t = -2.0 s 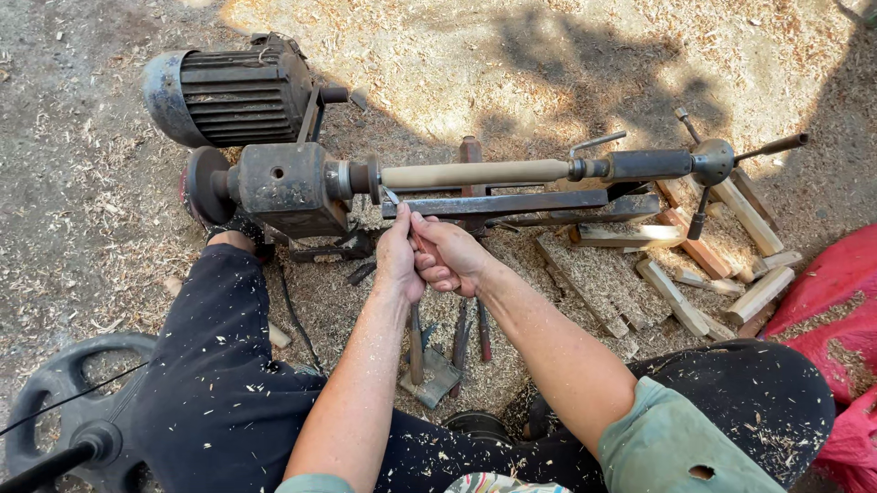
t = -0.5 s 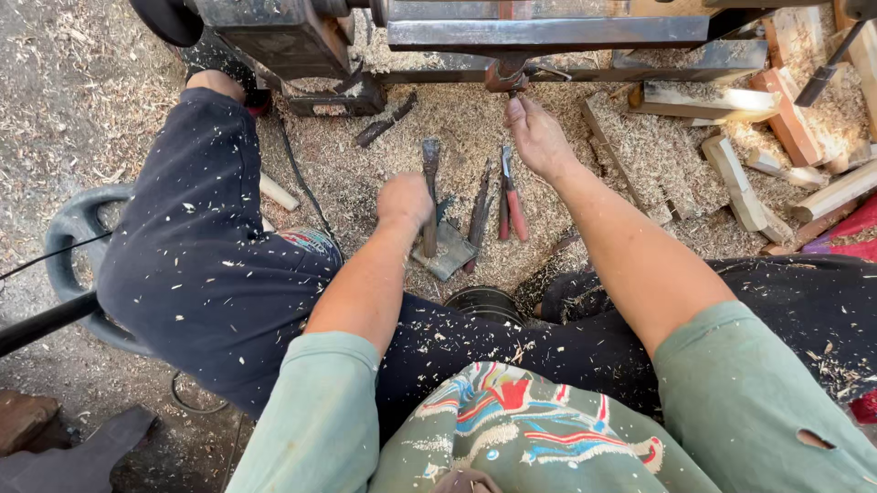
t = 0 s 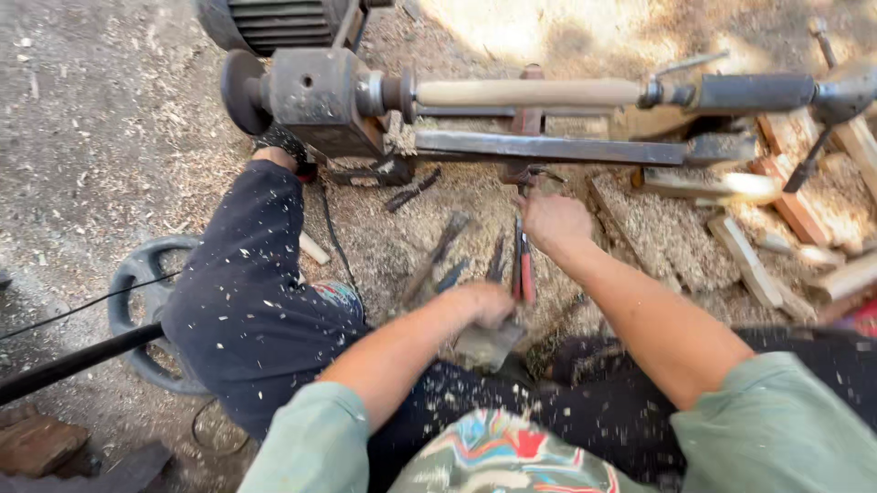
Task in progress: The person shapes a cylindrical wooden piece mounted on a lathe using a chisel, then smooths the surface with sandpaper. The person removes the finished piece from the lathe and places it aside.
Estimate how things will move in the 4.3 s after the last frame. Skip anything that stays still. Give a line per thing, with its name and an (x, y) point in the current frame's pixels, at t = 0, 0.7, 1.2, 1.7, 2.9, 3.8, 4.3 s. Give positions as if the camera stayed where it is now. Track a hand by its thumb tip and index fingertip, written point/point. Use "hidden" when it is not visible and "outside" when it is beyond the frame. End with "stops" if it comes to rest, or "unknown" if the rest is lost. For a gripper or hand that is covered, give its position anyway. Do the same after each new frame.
wide chisel with brown wooden handle: (433, 260) (433, 260) (433, 260) hidden (475, 238) (404, 162) (431, 160)
folded sandpaper: (488, 342) (517, 236) hidden hidden hidden (437, 308) (437, 308)
metal tool rest bar: (548, 148) (551, 194) (543, 168) (529, 126) (534, 104) stops
left hand: (496, 324)/(493, 323) (504, 205)/(507, 203) (528, 197)/(515, 190) (519, 150)/(501, 155) (502, 232)/(499, 217) (442, 114)/(454, 149) (454, 119)/(471, 148)
right hand: (527, 207)/(543, 215) (547, 228)/(534, 246) (550, 222)/(584, 215) (519, 184)/(540, 189) (494, 188)/(482, 205) (460, 123)/(450, 154) (463, 137)/(448, 161)

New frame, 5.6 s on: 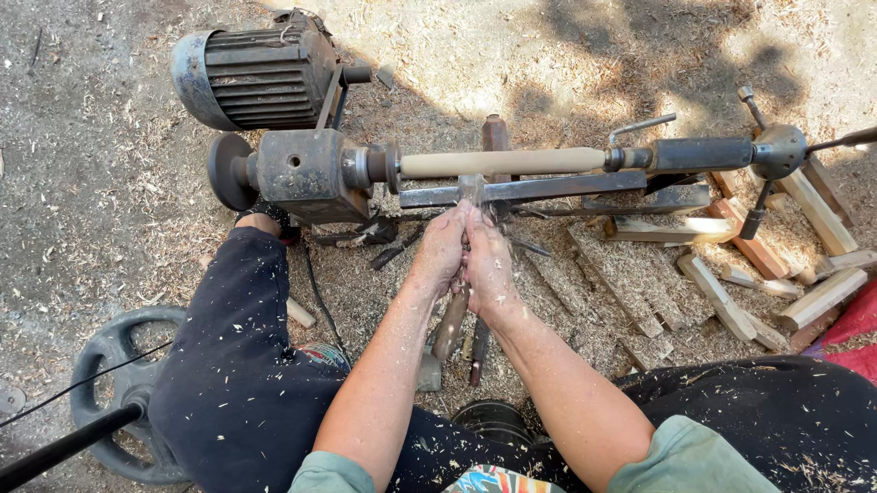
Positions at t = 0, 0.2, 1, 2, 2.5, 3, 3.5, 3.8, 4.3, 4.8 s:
wide chisel with brown wooden handle: (459, 268) (472, 268) (528, 262) (512, 261) (478, 264) (456, 274) (431, 274) (421, 272) (426, 271) (469, 286)
left hand: (462, 206)/(483, 226) (477, 202)/(499, 224) (534, 195)/(557, 219) (504, 194)/(523, 216) (467, 195)/(484, 221) (438, 204)/(461, 223) (418, 208)/(440, 231) (410, 209)/(431, 235) (423, 207)/(447, 230) (469, 222)/(489, 240)
right hand: (476, 213)/(458, 225) (489, 215)/(471, 225) (551, 205)/(532, 221) (518, 204)/(503, 223) (483, 206)/(467, 229) (457, 220)/(446, 239) (435, 217)/(423, 245) (425, 221)/(412, 241) (436, 217)/(421, 236) (483, 239)/(465, 259)

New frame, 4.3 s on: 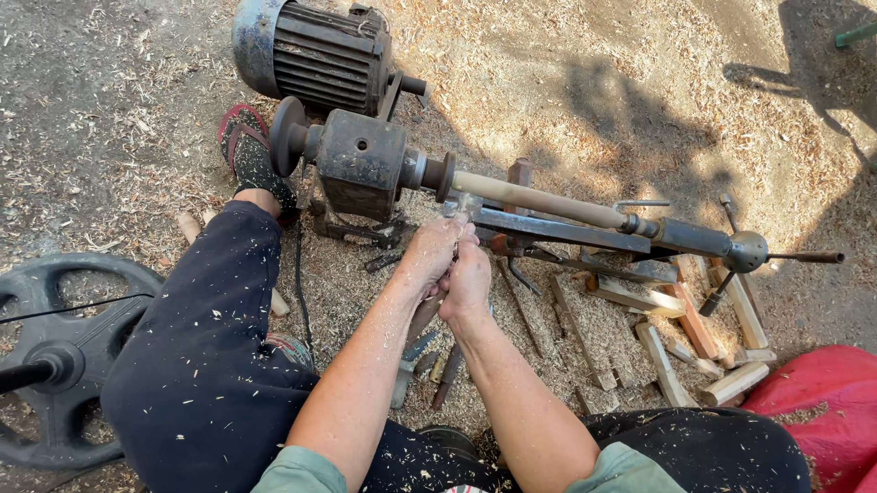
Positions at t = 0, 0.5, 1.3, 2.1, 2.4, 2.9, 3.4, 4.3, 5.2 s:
wide chisel with brown wooden handle: (438, 277) (468, 303) (424, 297) (417, 309) (410, 326) (534, 307) (556, 303) (681, 343) (702, 321)
left hand: (462, 216)/(473, 244) (491, 244)/(500, 265) (414, 287)/(404, 285) (431, 303)/(414, 297) (425, 329)/(426, 318) (558, 272)/(562, 262) (568, 273)/(564, 263) (664, 379)/(687, 276) (473, 389)/(450, 378)
right hand: (468, 230)/(450, 242) (497, 262)/(476, 276) (506, 273)/(518, 279) (510, 384)/(521, 390) (413, 351)/(420, 367) (531, 366)/(527, 351) (562, 355)/(558, 346) (663, 340)/(646, 327) (702, 321)/(688, 323)

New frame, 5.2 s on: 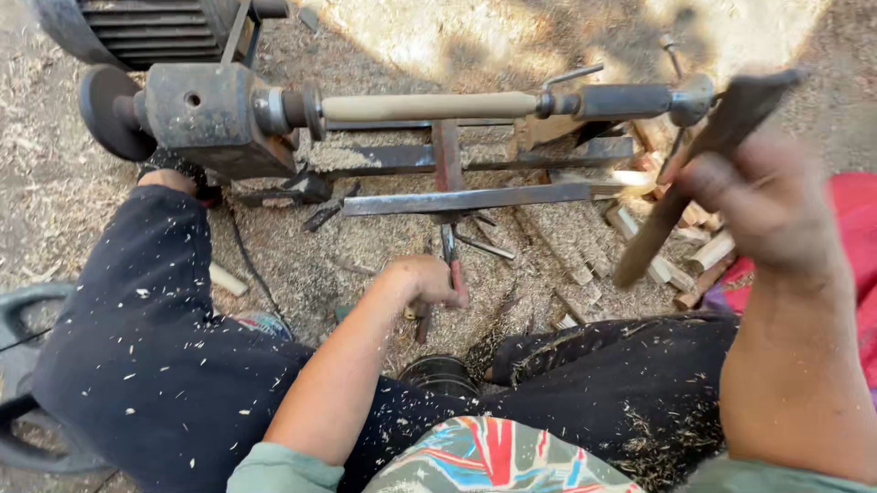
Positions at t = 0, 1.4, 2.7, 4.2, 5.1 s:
wide chisel with brown wooden handle: (692, 171) (543, 259) stops
folded sandpaper: hidden (470, 132) (493, 102) (511, 103) (431, 103)
left hand: (465, 303)/(445, 297) (478, 17)/(448, 40) (515, 56)/(504, 64) (542, 67)/(527, 71) (457, 54)/(445, 67)
right hand: (687, 172)/(676, 179) (478, 147)/(479, 147) (512, 103)/(514, 104) (533, 101)/(538, 107) (451, 96)/(456, 104)

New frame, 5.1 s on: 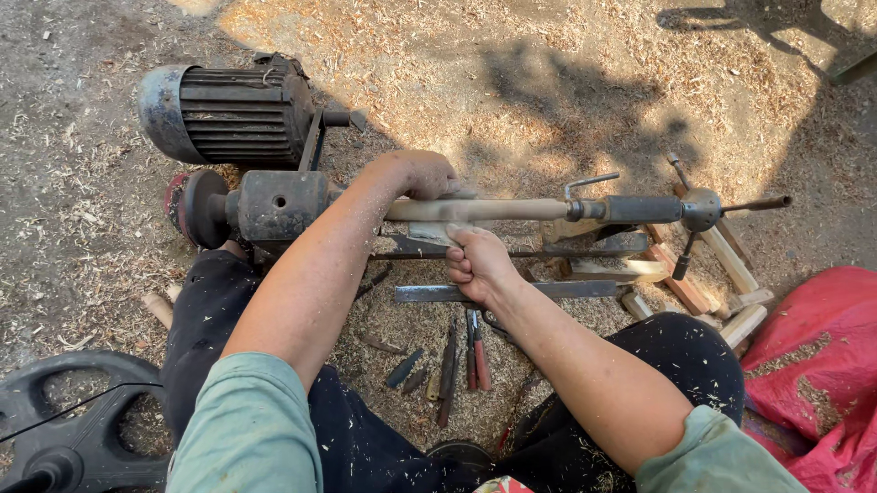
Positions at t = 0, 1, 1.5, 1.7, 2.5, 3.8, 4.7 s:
folded sandpaper: (433, 230) (450, 233) (498, 235) (506, 236) (458, 235) (423, 232) (516, 234)
left hand: (454, 188)/(442, 194) (480, 198)/(455, 200) (525, 200)/(502, 216) (534, 197)/(512, 214) (472, 201)/(462, 208) (442, 195)/(418, 203) (536, 198)/(508, 205)
right hand: (452, 226)/(456, 232) (467, 227)/(471, 234) (517, 233)/(525, 240) (525, 230)/(531, 236) (472, 234)/(473, 240) (434, 234)/(439, 242) (534, 231)/(538, 238)

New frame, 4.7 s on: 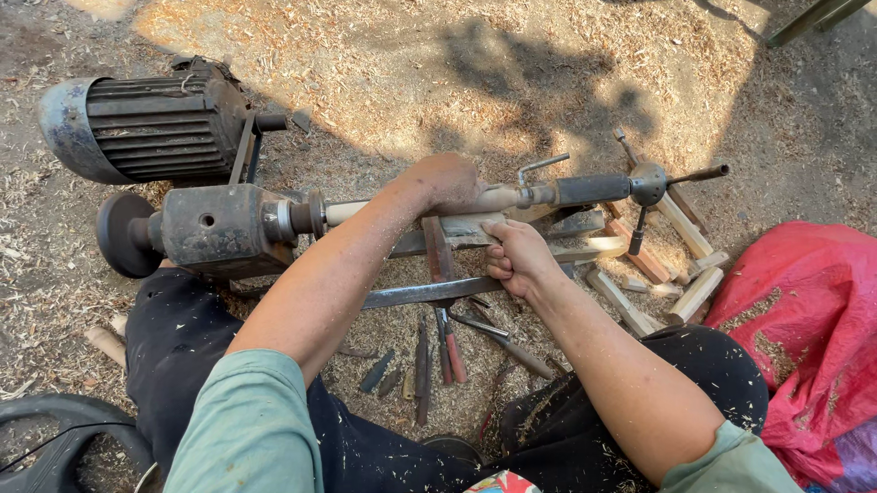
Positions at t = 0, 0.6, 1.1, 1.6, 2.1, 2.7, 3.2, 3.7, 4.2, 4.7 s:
cylindrical wooden piece: (432, 207) (432, 207) (432, 207) (432, 207) (421, 207) (432, 185) (430, 197) (424, 193) (408, 188) (426, 184)
folded sandpaper: (470, 226) (388, 225) (453, 223) (478, 214) (453, 362) (453, 362) (453, 362) (453, 362) (453, 362) hidden
spoked tailstock handwheel: (648, 183) (648, 183) (648, 183) (648, 183) (648, 183) (648, 183) (655, 181) (642, 175) (651, 171) (637, 170)
left hand: (484, 187)/(459, 198) (410, 184)/(381, 201) (465, 192)/(449, 196) (485, 188)/(499, 179) (456, 200)/(456, 220) (416, 166)/(428, 171) (414, 170)/(428, 182) (405, 169)/(415, 181) (365, 172)/(380, 184) (342, 172)/(358, 179)
right hand: (486, 222)/(491, 229) (400, 225)/(406, 233) (469, 217)/(475, 225) (487, 217)/(494, 223) (532, 313)/(546, 318) (612, 224)/(616, 229) (663, 148)/(650, 135) (647, 173)/(637, 176) (659, 171)/(637, 165) (639, 169)/(634, 168)

